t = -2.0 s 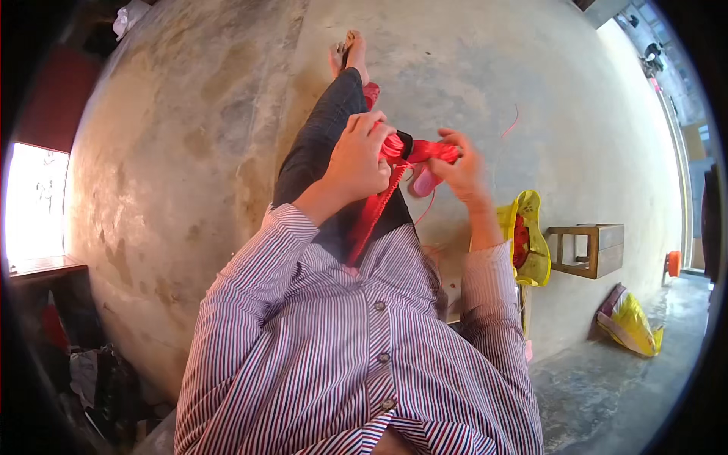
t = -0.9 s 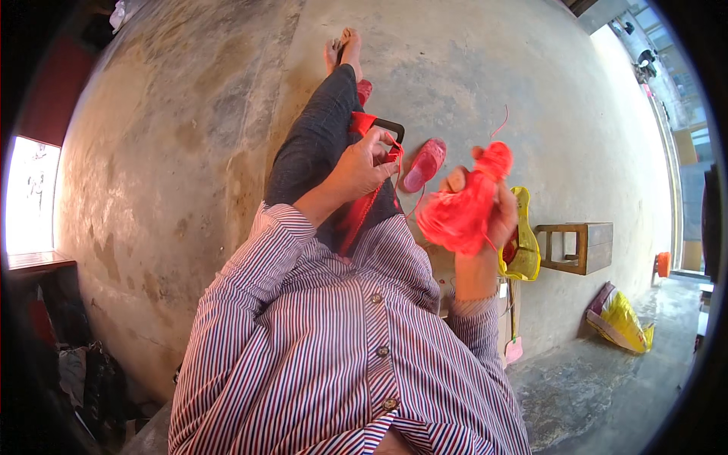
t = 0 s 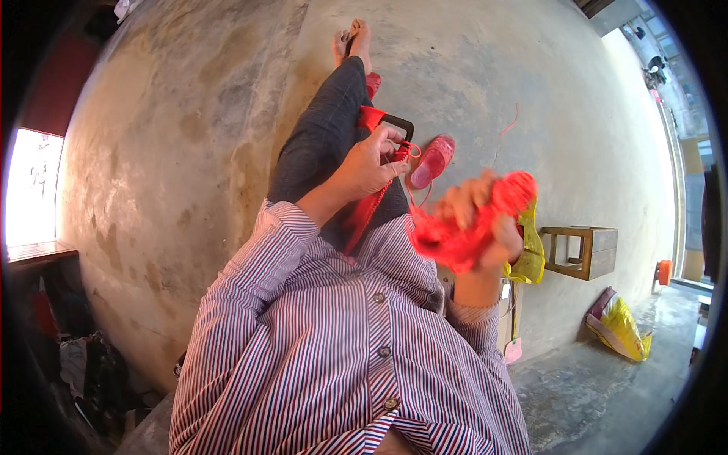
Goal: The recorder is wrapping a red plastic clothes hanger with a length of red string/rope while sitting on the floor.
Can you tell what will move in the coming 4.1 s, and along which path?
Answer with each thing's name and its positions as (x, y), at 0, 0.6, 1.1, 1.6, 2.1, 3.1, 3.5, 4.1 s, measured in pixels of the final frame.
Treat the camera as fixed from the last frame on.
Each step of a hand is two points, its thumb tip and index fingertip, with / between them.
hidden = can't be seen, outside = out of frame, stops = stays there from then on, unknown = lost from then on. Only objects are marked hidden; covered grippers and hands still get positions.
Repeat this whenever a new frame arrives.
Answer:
bundle of red string: (475, 224) (537, 388) (445, 160) (391, 136) (511, 168) (431, 236) (358, 103) (454, 165)
left hand: (407, 166)/(400, 142) (415, 168)/(412, 156) (377, 108)/(379, 118) (383, 108)/(378, 121) (405, 122)/(399, 132) (438, 255)/(440, 206) (375, 118)/(386, 104) (385, 132)/(384, 136)
right hand: (499, 225)/(487, 194) (592, 406)/(565, 390) (453, 174)/(449, 145) (389, 153)/(403, 127) (552, 166)/(541, 133) (459, 218)/(425, 197) (452, 147)/(437, 138) (473, 177)/(473, 153)

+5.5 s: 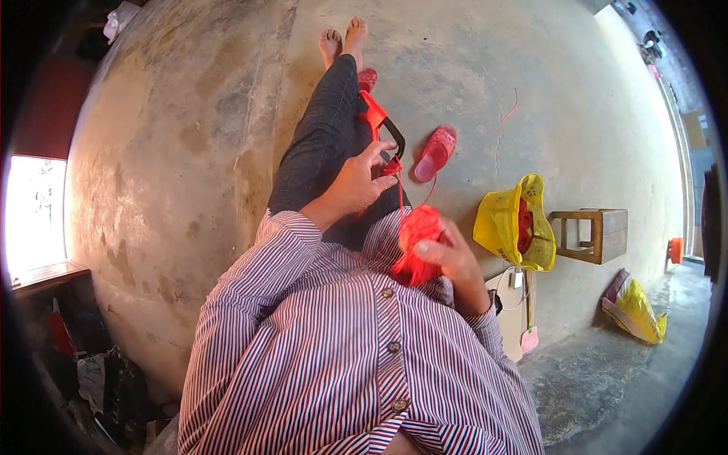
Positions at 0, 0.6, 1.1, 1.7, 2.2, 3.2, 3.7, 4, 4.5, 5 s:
bundle of red string: (419, 246) (427, 266) (414, 178) (424, 184) (426, 255) (424, 293) (422, 294) (441, 312) (401, 185) (434, 162)
left hand: (394, 181)/(392, 152) (394, 179)/(393, 155) (392, 178)/(393, 154) (392, 179)/(395, 155) (392, 180)/(394, 157) (400, 210)/(399, 176) (403, 217)/(393, 205) (421, 192)/(413, 169) (390, 129)/(379, 140) (394, 131)/(402, 141)
right hand: (418, 246)/(404, 235) (423, 288)/(410, 252) (401, 165)/(411, 150) (410, 174)/(422, 161) (405, 257)/(419, 236) (412, 327)/(409, 285) (410, 327)/(410, 288) (461, 347)/(440, 292) (394, 158)/(393, 143) (430, 167)/(440, 144)

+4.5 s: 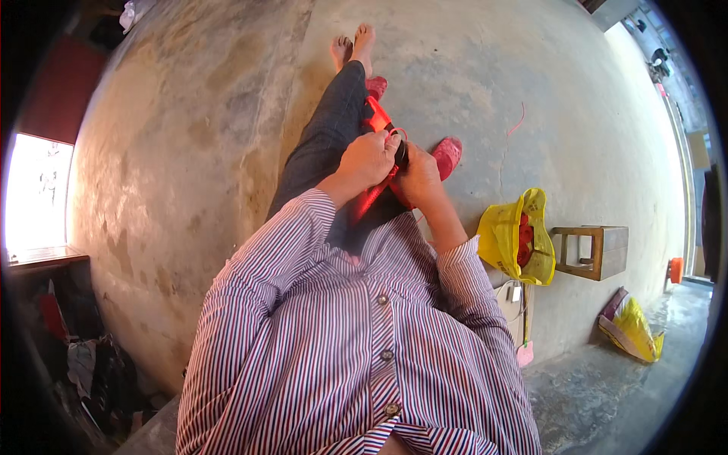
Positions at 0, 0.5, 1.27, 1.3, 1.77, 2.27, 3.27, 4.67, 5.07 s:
bundle of red string: (402, 191) (435, 168) (557, 249) (555, 246) (423, 193) (450, 236) (354, 117) (421, 219) (414, 239)
left hand: (393, 135)/(383, 145) (396, 136)/(404, 146) (384, 143)/(388, 137) (380, 144)/(385, 136) (394, 157)/(399, 154) (396, 156)/(405, 159) (377, 135)/(385, 124) (400, 177)/(400, 160) (402, 181)/(401, 162)
right hand: (396, 163)/(395, 149) (430, 173)/(442, 151) (573, 240)/(565, 237) (573, 236)/(565, 233) (418, 185)/(412, 179) (443, 227)/(438, 221) (434, 161)/(424, 148) (410, 190)/(418, 182) (396, 215)/(399, 204)

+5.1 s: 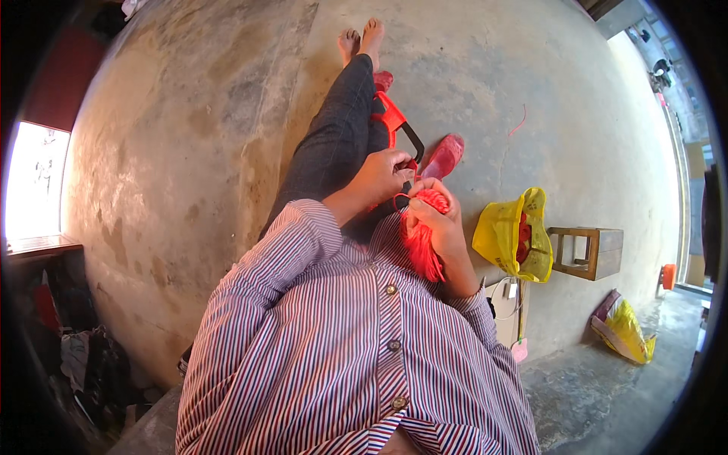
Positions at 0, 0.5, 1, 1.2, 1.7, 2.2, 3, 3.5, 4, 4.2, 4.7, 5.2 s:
bundle of red string: (425, 233) (437, 200) (402, 152) (426, 152) (538, 252) (490, 245) (369, 134) (481, 162) (416, 331) (446, 321) (415, 175) (414, 159)
left hand: (411, 176)/(410, 158) (394, 130)/(395, 146) (401, 127)/(393, 141) (412, 131)/(407, 143) (413, 138)/(411, 150) (410, 169)/(399, 157) (383, 145)/(389, 133) (406, 174)/(402, 156) (411, 173)/(410, 159) (415, 170)/(412, 158) (400, 138)/(394, 141) (399, 128)/(400, 129)
right hand: (409, 209)/(412, 198) (430, 200)/(429, 173) (400, 167)/(410, 135) (429, 165)/(442, 139) (544, 241)/(542, 242) (506, 232)/(487, 228) (409, 160)/(410, 142) (499, 187)/(500, 164) (441, 350)/(384, 292) (488, 340)/(424, 293) (409, 169)/(410, 148) (401, 161)/(409, 143)

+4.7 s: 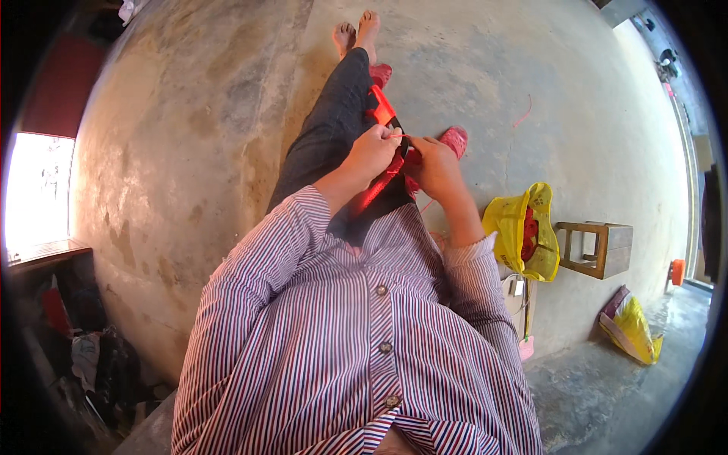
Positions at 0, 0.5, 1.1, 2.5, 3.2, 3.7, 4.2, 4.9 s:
bundle of red string: (412, 171) (410, 154) (399, 141) (508, 160) (477, 267) (504, 236) (407, 178) (396, 160)
left hand: (395, 133)/(389, 137) (392, 123)/(393, 124) (374, 118)/(375, 121) (396, 138)/(390, 131) (387, 155)/(399, 158) (392, 159)/(389, 144) (410, 199)/(420, 166) (381, 164)/(377, 142)
right hand: (405, 164)/(406, 143) (396, 157)/(404, 139) (392, 155)/(397, 143) (537, 147)/(528, 132) (507, 246)/(489, 238) (536, 233)/(520, 217) (437, 186)/(404, 172) (390, 172)/(398, 147)

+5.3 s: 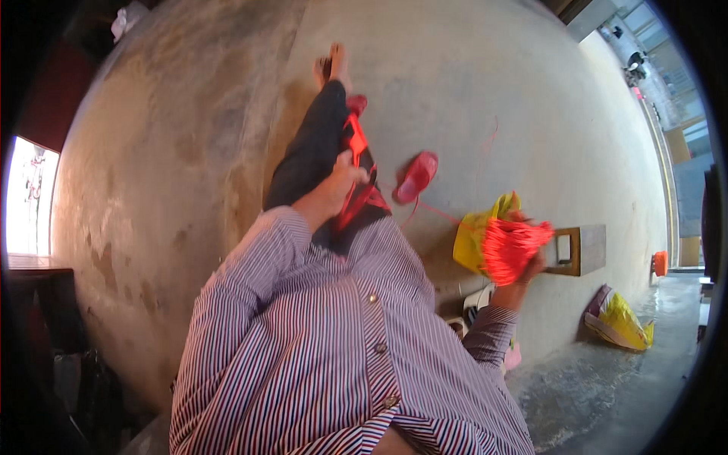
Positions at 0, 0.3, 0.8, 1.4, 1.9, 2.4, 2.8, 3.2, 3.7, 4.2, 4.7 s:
bundle of red string: (514, 247) (450, 228) (398, 244) (416, 208) (373, 177) (542, 225) (500, 292) (448, 256) (336, 155) (384, 180) (523, 251)
left hand: (362, 175)/(362, 154) (371, 190)/(362, 165) (371, 187)/(363, 166) (361, 158)/(360, 160) (359, 151)/(359, 152) (369, 165)/(369, 186) (361, 143)/(369, 178) (387, 210)/(376, 203) (347, 163)/(362, 148) (357, 182)/(359, 156) (371, 190)/(359, 167)
right hand: (538, 245)/(531, 221) (459, 223)/(448, 203) (392, 240)/(390, 232) (410, 215)/(408, 199) (377, 195)/(381, 166) (553, 224)/(545, 206) (472, 300)/(473, 292) (456, 257)/(441, 250) (431, 188)/(412, 182) (393, 190)/(399, 173) (541, 240)/(527, 215)

